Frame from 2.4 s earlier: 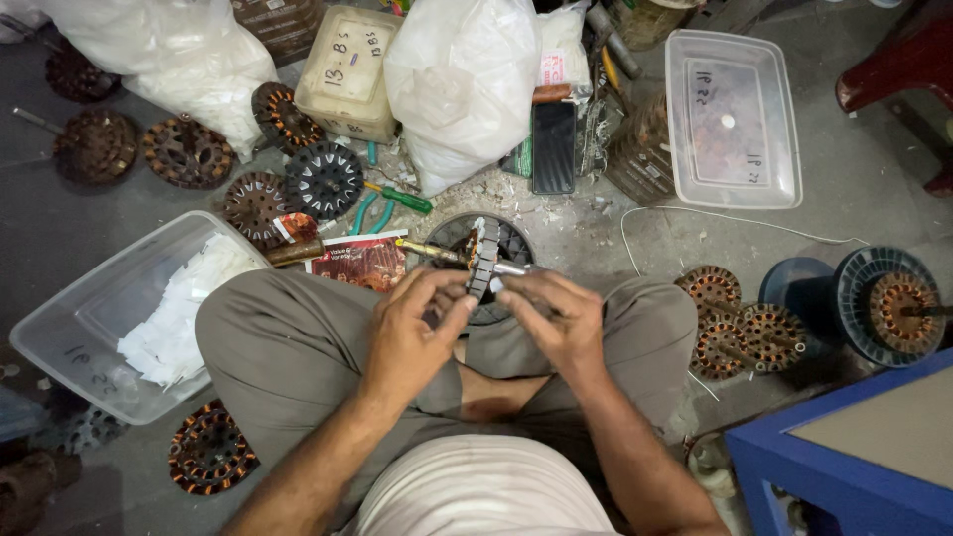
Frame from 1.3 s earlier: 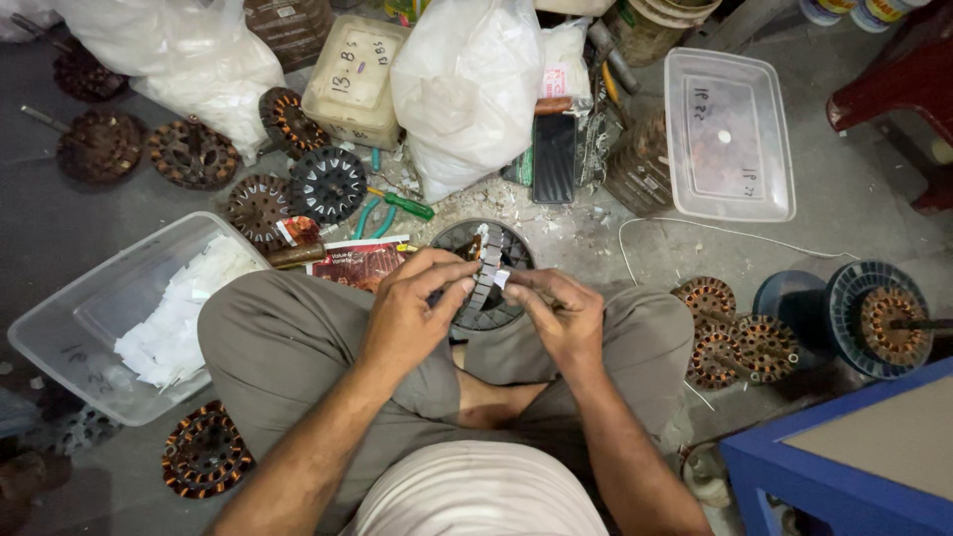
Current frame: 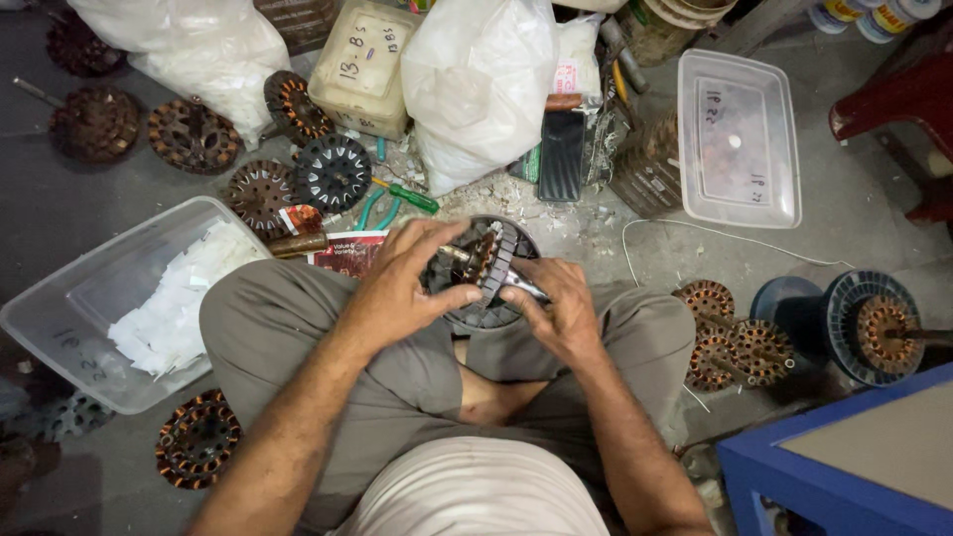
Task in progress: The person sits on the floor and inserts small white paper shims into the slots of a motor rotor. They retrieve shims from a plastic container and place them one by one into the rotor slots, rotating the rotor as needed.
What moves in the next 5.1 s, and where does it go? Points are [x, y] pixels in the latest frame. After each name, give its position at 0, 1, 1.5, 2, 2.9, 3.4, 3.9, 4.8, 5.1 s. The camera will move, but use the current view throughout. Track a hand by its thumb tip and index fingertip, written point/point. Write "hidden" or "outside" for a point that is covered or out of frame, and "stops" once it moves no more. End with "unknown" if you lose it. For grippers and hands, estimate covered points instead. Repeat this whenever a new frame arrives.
small white paper shim: hidden hidden [167, 299] [451, 363] [484, 372] [498, 357] [506, 258] [505, 259] hidden
left hand: [476, 301]/[466, 225] [221, 306]/[211, 307] [180, 296]/[168, 294] [436, 378]/[433, 367] [472, 382]/[472, 378] [492, 351]/[481, 354] [498, 288]/[485, 261] [503, 285]/[496, 247] [503, 286]/[490, 247]
right hand: [504, 294]/[516, 264] [544, 301]/[554, 277] [543, 307]/[551, 281] [470, 385]/[466, 360] [504, 381]/[503, 367] [506, 372]/[505, 343] [517, 267]/[515, 254] stops

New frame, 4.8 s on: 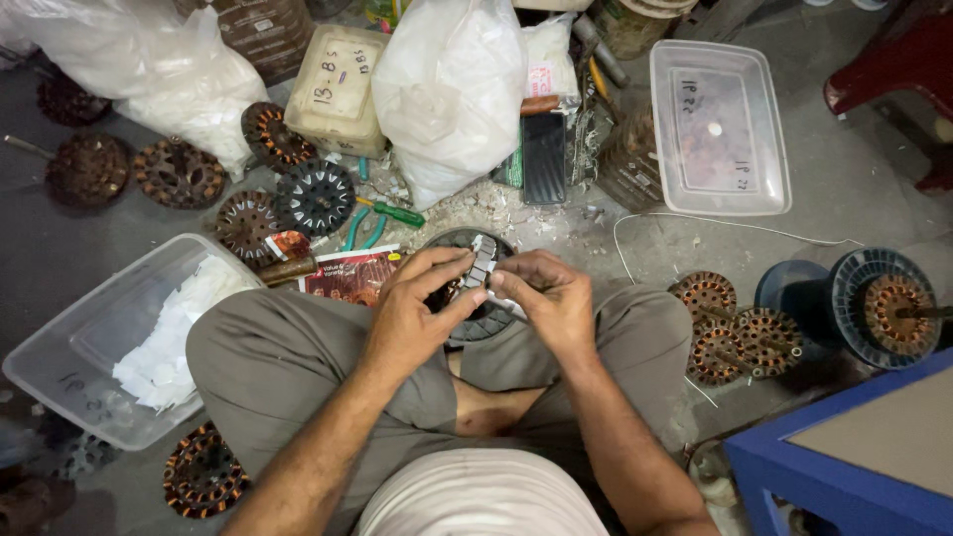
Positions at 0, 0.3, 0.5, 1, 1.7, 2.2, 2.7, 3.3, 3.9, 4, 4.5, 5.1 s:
small white paper shim: hidden hidden hidden hidden hidden hidden [446, 390] [469, 393] [486, 284] [484, 284] [488, 284] hidden
left hand: [483, 297]/[474, 258] [483, 298]/[468, 259] [485, 301]/[470, 260] [447, 300]/[432, 255] [214, 325]/[211, 329] [181, 327]/[165, 333] [429, 401]/[430, 380] [467, 397]/[458, 394] [475, 306]/[463, 267] [473, 305]/[463, 268] [473, 304]/[466, 268] [473, 301]/[469, 262]
right hand: [499, 278]/[501, 273] [494, 276]/[496, 270] [493, 281]/[496, 270] [509, 288]/[511, 267] [555, 301]/[559, 287] [554, 307]/[558, 293] [460, 399]/[458, 383] [485, 402]/[485, 380] [499, 296]/[500, 285] [494, 296]/[495, 285] [496, 301]/[508, 270] [488, 291]/[491, 282]

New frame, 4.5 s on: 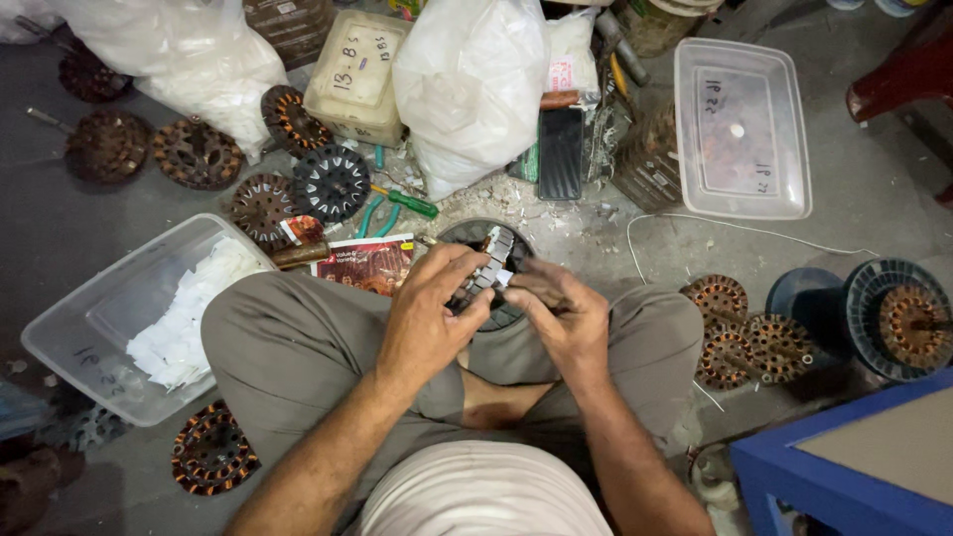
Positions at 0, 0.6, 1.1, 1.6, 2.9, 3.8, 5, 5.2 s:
small white paper shim: hidden hidden hidden hidden hidden [476, 363] [491, 319] [490, 291]
left hand: [489, 296]/[484, 260] [488, 293]/[487, 254] [488, 299]/[485, 258] [490, 297]/[482, 258] [217, 315]/[217, 304] [465, 370]/[464, 363] [475, 325]/[472, 318] [472, 311]/[467, 285]
right hand: [511, 295]/[524, 264] [503, 284]/[506, 275] [505, 282]/[508, 273] [502, 290]/[507, 277] [560, 314]/[562, 300] [487, 374]/[487, 361] [499, 334]/[503, 311] [500, 305]/[505, 288]

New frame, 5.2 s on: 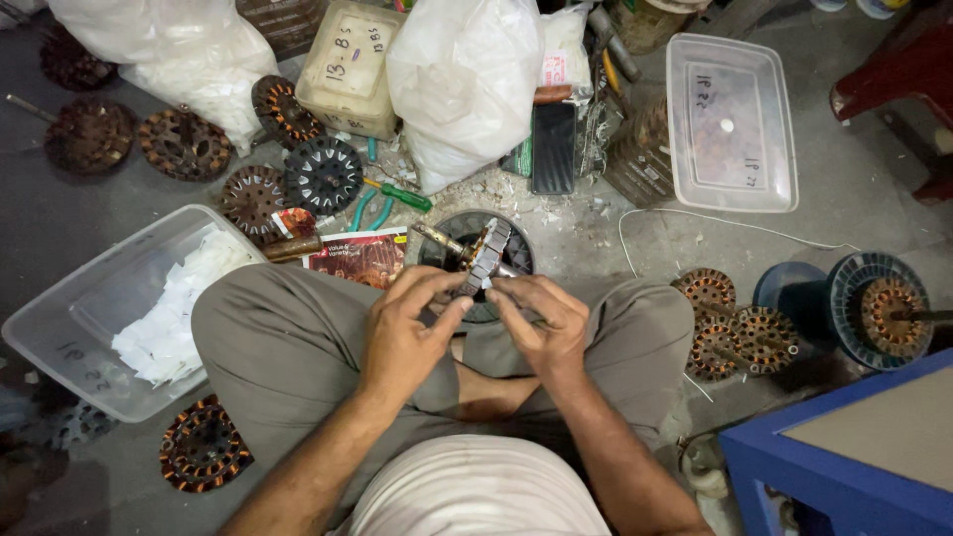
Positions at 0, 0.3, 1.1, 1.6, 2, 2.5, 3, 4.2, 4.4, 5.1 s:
left hand: [467, 303]/[463, 276] [469, 303]/[466, 278] [469, 302]/[468, 275] [471, 303]/[472, 273] [470, 303]/[469, 273] [462, 323]/[453, 219] [487, 298]/[454, 211] [207, 313]/[210, 306] [209, 307]/[202, 300] [173, 319]/[152, 311]
right hand: [495, 297]/[500, 280] [499, 293]/[502, 280] [491, 303]/[514, 269] [498, 295]/[502, 283] [492, 292]/[495, 279] [498, 302]/[512, 264] [502, 300]/[513, 266] [550, 339]/[563, 328] [554, 338]/[563, 324] [555, 331]/[566, 311]

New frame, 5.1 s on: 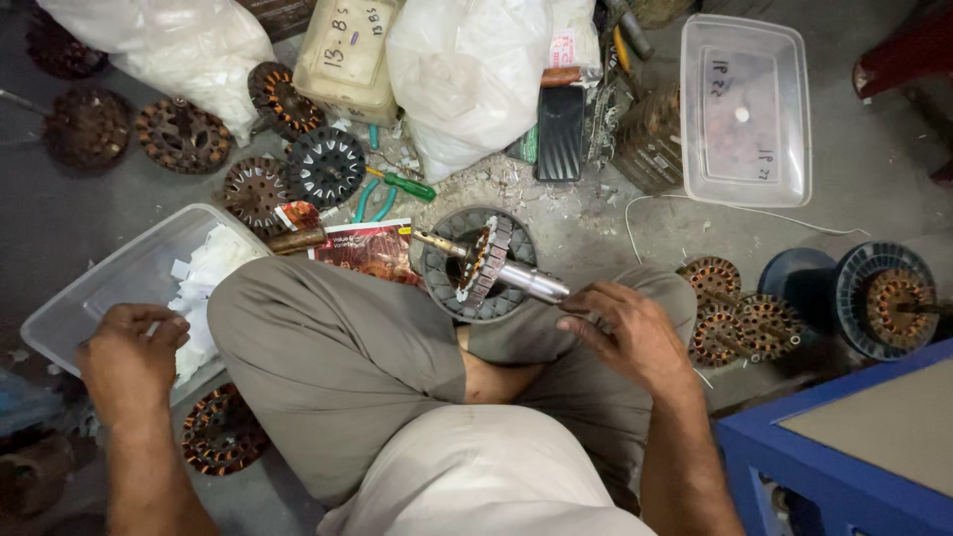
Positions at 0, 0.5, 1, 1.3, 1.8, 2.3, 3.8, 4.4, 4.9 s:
small white paper shim: hidden hidden [491, 356] [490, 353] [495, 353] [506, 287] hidden hidden hidden
left hand: [182, 313]/[161, 305] [238, 311]/[231, 298] [488, 370]/[482, 318] [474, 352]/[479, 341] [487, 352]/[487, 348] [485, 303]/[478, 280] [485, 294]/[479, 256] [342, 264]/[323, 241] [232, 304]/[218, 298]
right hand: [560, 326]/[571, 305] [527, 339]/[524, 318] [507, 359]/[501, 344] [508, 354]/[505, 337] [512, 353]/[509, 346] [515, 301]/[516, 288] [503, 277]/[506, 265] [543, 278]/[542, 265] [562, 273]/[565, 262]

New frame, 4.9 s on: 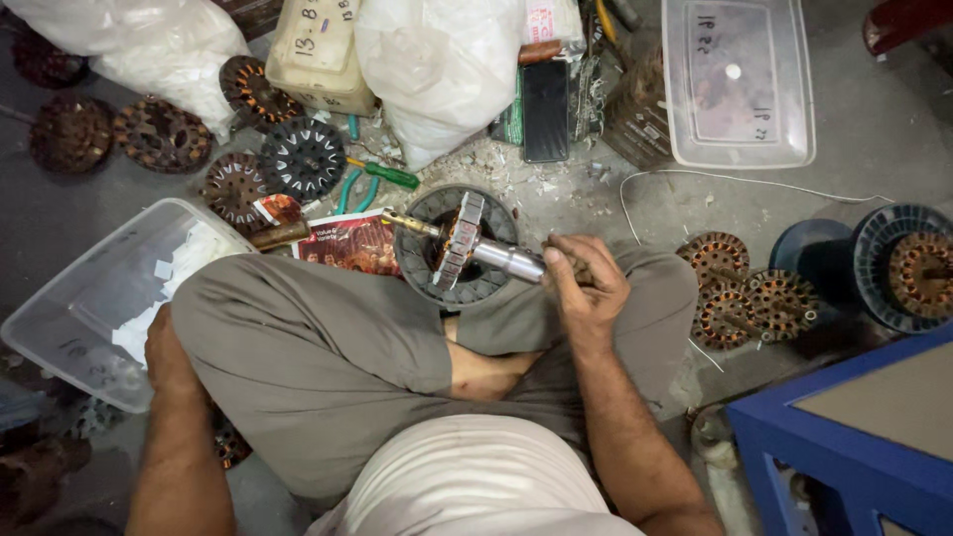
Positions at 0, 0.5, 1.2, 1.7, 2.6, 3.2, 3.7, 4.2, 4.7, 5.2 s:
small white paper shim: hidden hidden [142, 299] [442, 347] [464, 345] [470, 295] [474, 255] hidden hidden hidden
left hand: [219, 302]/[206, 297] [201, 303]/[192, 295] [148, 300]/[145, 293] [433, 366]/[420, 344] [453, 345]/[449, 342] [457, 280]/[447, 247] [457, 280]/[451, 243] [456, 281]/[448, 247] [456, 280]/[443, 242] [181, 287]/[173, 278]
right hand: [551, 253]/[553, 241] [545, 257]/[549, 247] [540, 264]/[547, 249] [461, 354]/[458, 335] [478, 357]/[471, 330] [478, 263]/[480, 248] [486, 265]/[490, 251] [478, 265]/[480, 249] [477, 272]/[478, 253] [524, 289]/[526, 273]

